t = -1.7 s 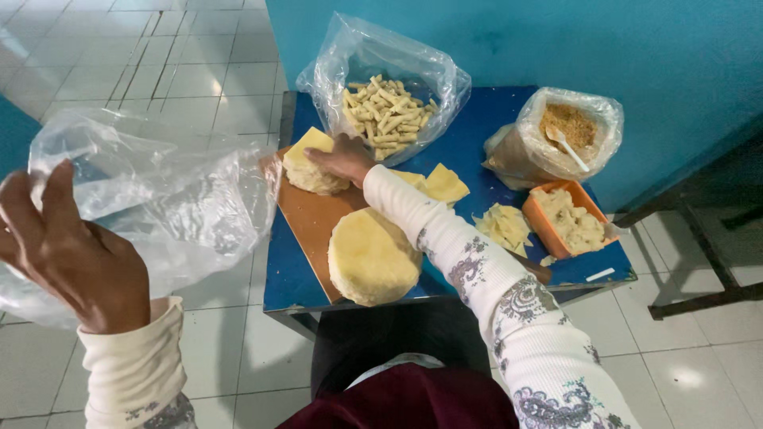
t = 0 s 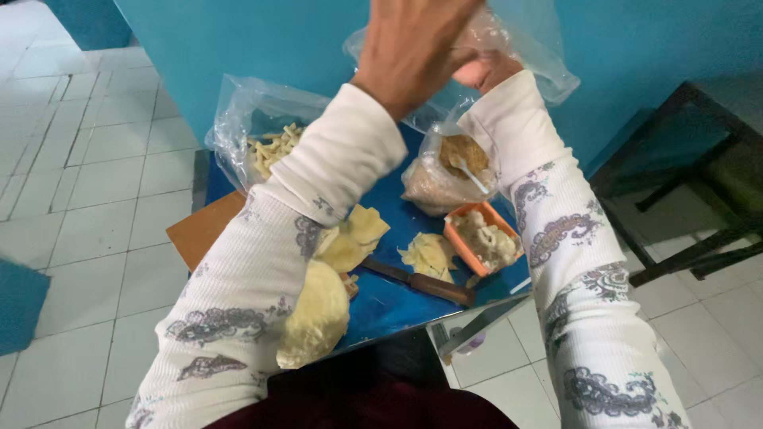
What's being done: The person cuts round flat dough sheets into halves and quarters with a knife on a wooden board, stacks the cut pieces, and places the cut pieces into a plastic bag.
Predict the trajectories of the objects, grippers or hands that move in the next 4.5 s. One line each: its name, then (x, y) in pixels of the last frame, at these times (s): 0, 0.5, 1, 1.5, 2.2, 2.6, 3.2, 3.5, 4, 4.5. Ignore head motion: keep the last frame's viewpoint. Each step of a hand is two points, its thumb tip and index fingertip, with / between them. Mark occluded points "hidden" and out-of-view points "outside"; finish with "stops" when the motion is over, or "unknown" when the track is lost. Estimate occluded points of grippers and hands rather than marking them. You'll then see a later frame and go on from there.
clear plastic bag for dough pieces: (507, 54) (452, 70) (440, 102) (439, 96) (449, 105) (449, 105) (449, 105) (449, 105) (449, 105) (447, 86)
stack of quarter dough pieces: (300, 226) (300, 226) (300, 226) (300, 226) (300, 226) (316, 231) (269, 228) (264, 245) (243, 244) (243, 244)
loose stack of quarter dough pieces: (360, 232) (360, 232) (360, 232) (360, 232) (360, 232) (361, 231) (355, 241) (344, 245) (395, 190) (441, 81)
left hand: (455, 50)/outside (432, 100)/(439, 50) (404, 126)/(428, 84) (405, 148)/(395, 84) (323, 257)/(293, 211) (340, 229)/(311, 210) (275, 212)/(275, 209) (264, 234)/(252, 216) (330, 177)/(339, 159) (395, 89)/(406, 42)
right hand: (452, 58)/(438, 2) (431, 102)/(427, 73) (431, 114)/(424, 94) (435, 137)/(407, 113) (403, 175)/(390, 161) (364, 228)/(384, 220) (374, 230)/(364, 216) (367, 251)/(344, 236) (417, 188)/(410, 168) (431, 85)/(448, 58)

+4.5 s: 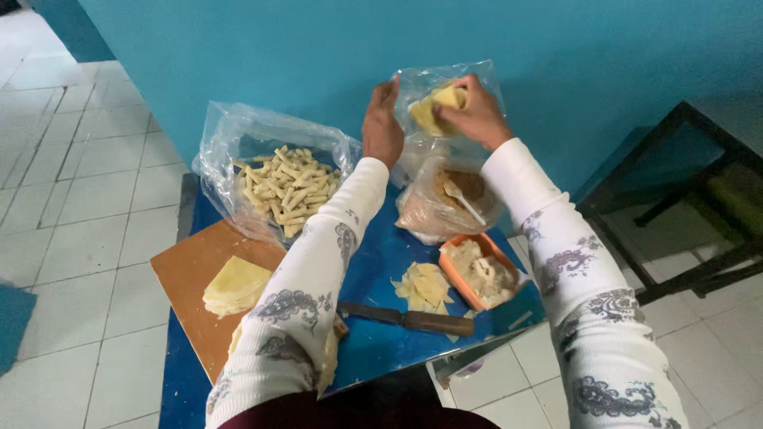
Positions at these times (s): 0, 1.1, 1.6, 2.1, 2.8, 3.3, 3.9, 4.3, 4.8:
clear plastic bag for dough pieces: (444, 113) (406, 135) (410, 123) (409, 134) (403, 143) stops
knife with wooden handle: (405, 318) (405, 318) (405, 318) (405, 318) (405, 318) (401, 288) (327, 321) (273, 342) (256, 363)
loose stack of quarter dough pieces: (436, 110) (389, 157) (393, 164) (404, 146) stops
stack of round dough sheets: (282, 353) (282, 353) (282, 353) (282, 353) (282, 353) (291, 340) (267, 326) (251, 338) (266, 319)
left hand: (391, 114)/(402, 67) (360, 126)/(354, 120) (375, 138)/(368, 122) (388, 157)/(402, 127) (354, 211)/(364, 202) (277, 330)/(249, 328) (251, 316)/(229, 302) (231, 359)/(221, 345) (285, 390)/(281, 368)
right hand: (427, 111)/(445, 83) (376, 170)/(362, 145) (366, 171)/(362, 161) (444, 158)/(426, 139) (457, 146)/(440, 142) (421, 299)/(419, 285) (355, 344)/(355, 311) (304, 365)/(296, 326) (296, 360)/(285, 338)

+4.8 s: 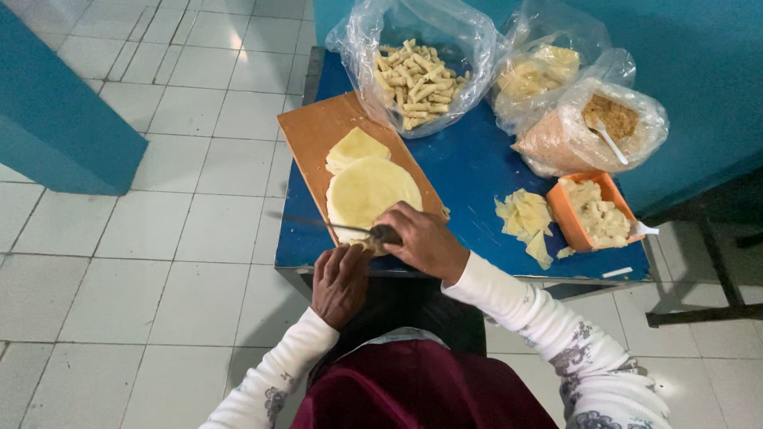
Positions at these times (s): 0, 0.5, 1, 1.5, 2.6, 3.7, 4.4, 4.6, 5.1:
knife with wooden handle: (364, 231) (568, 98) (485, 189) (400, 216) (389, 218) (450, 275) (395, 218) (401, 226) (461, 203)
stack of quarter dough pieces: (356, 149) (356, 149) (364, 152) (361, 123) stops
stack of round dough sheets: (373, 200) (495, 142) (468, 204) (479, 202) stops
left hand: (365, 270)/(368, 250) (369, 247)/(360, 229) (366, 153)/(338, 148) (348, 122)/(342, 97) (355, 217)/(366, 184) (358, 211)/(370, 181) (356, 216)/(369, 181) (356, 216)/(369, 181) (354, 207)/(339, 183)
right hand: (386, 246)/(383, 223) (519, 147)/(524, 146) (478, 221)/(483, 203) (412, 244)/(417, 223) (396, 241)/(411, 232) (465, 306)/(482, 291) (403, 237)/(421, 228) (413, 250)/(426, 236) (468, 248)/(486, 225)

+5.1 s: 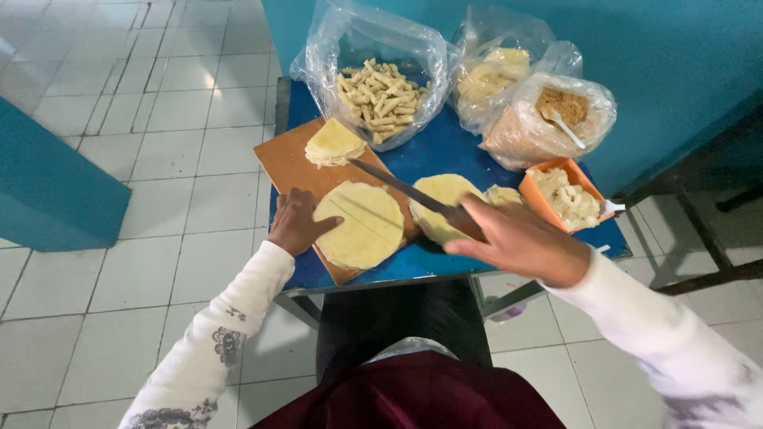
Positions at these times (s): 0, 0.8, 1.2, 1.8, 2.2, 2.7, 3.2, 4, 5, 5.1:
knife with wooden handle: (435, 205) (363, 153) (378, 159) (391, 158) (388, 167) (401, 238) (404, 242) (403, 241) (388, 235) (392, 237)
stack of half-round dough sheets: hidden (283, 265) (241, 237) (364, 207) (364, 210) (363, 210) (367, 213) stops
left hand: (339, 224)/(321, 203) (265, 251)/(247, 232) (217, 224)/(191, 202) (335, 211)/(328, 199) (335, 216)/(330, 215) (339, 207)/(345, 183) (363, 234)/(379, 194) stops
right hand: (450, 247)/(464, 223) (372, 188)/(368, 166) (385, 185)/(394, 174) (389, 184)/(397, 183) (386, 187)/(399, 176) (408, 261)/(421, 250) (413, 265)/(429, 260) (414, 266)/(431, 261) (392, 250)/(405, 245) (395, 253)/(406, 246)

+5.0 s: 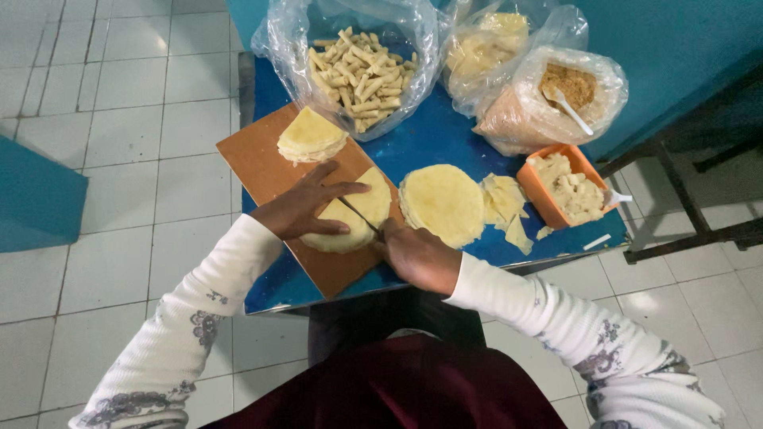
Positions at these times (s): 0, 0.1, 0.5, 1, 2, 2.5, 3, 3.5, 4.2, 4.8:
clear plastic bag for dough pieces: (501, 42) (501, 42) (501, 42) (501, 42) (501, 42) (501, 42) (501, 42) (490, 37) (485, 47) (493, 27)
knife with wooden handle: (374, 230) (378, 232) (423, 269) (359, 158) (438, 82) (484, 115) (558, 68) (671, 24) outside (637, 1)
stack of quarter dough pieces: (311, 136) (311, 136) (311, 136) (311, 136) (311, 136) (316, 149) (516, 108) (611, 44) (574, 16) (577, 29)
stack of quarter dough pieces: hidden hidden hidden (332, 222) (307, 119) (315, 139) (503, 97) (615, 34) (575, 9) (582, 19)
stack of quarter dough pieces: hidden hidden hidden (365, 196) (419, 132) (441, 128) stops
left hand: (348, 235)/(366, 187) (346, 233)/(365, 187) (342, 226)/(361, 182) (339, 223)/(319, 204) (306, 109)/(284, 109) (326, 139)/(320, 127) (509, 94)/(502, 87) (499, 90)/(497, 82) (489, 16)/(482, 11) (478, 30)/(473, 27)
right hand: (380, 247)/(393, 240) (383, 250)/(394, 241) (429, 290)/(445, 280) (373, 191)/(367, 163) (421, 120)/(433, 105) (469, 150)/(472, 127) (515, 112)/(518, 84) (642, 37)/(643, 41) (597, 8)/(604, 12) (603, 24)/(605, 25)

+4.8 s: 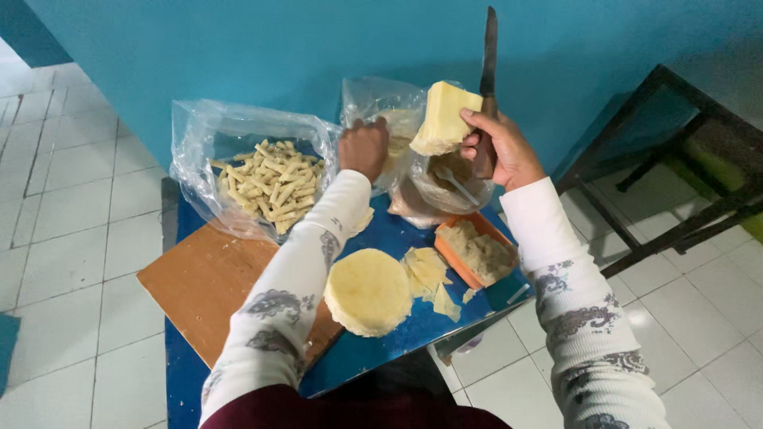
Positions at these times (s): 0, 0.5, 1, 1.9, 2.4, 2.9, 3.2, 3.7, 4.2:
clear plastic bag for dough pieces: (387, 125) (402, 115) (371, 115) (373, 121) (379, 131) (376, 144) (382, 140) (380, 148) (380, 148)
knife with wooden handle: (488, 95) (412, 80) (389, 90) (379, 104) (399, 102) (387, 111) (471, 74) (437, 217) (444, 285)
stack of quarter dough pieces: (442, 125) (389, 113) (369, 125) (370, 131) (387, 146) (383, 160) (369, 147) hidden hidden
stack of round dough sheets: (368, 292) (368, 292) (368, 292) (368, 292) (368, 292) (368, 292) (368, 292) (368, 292) (347, 283)
stack of quarter dough pieces: (451, 113) (388, 106) (372, 117) (370, 127) (387, 141) (383, 155) (369, 143) hidden hidden
left hand: (380, 126)/(375, 124) (368, 78)/(364, 86) (330, 59)/(339, 72) (328, 93)/(332, 107) (326, 125)/(348, 126) (367, 153)/(355, 135) (406, 167)/(408, 161) (357, 220)/(345, 213) (337, 259)/(320, 247)
right hand: (468, 115)/(471, 114) (384, 105)/(391, 104) (364, 118)/(371, 104) (369, 130)/(376, 130) (388, 127)/(393, 130) (385, 138)/(390, 139) (447, 101)/(445, 86) (420, 248)/(417, 226) (427, 323)/(422, 294)

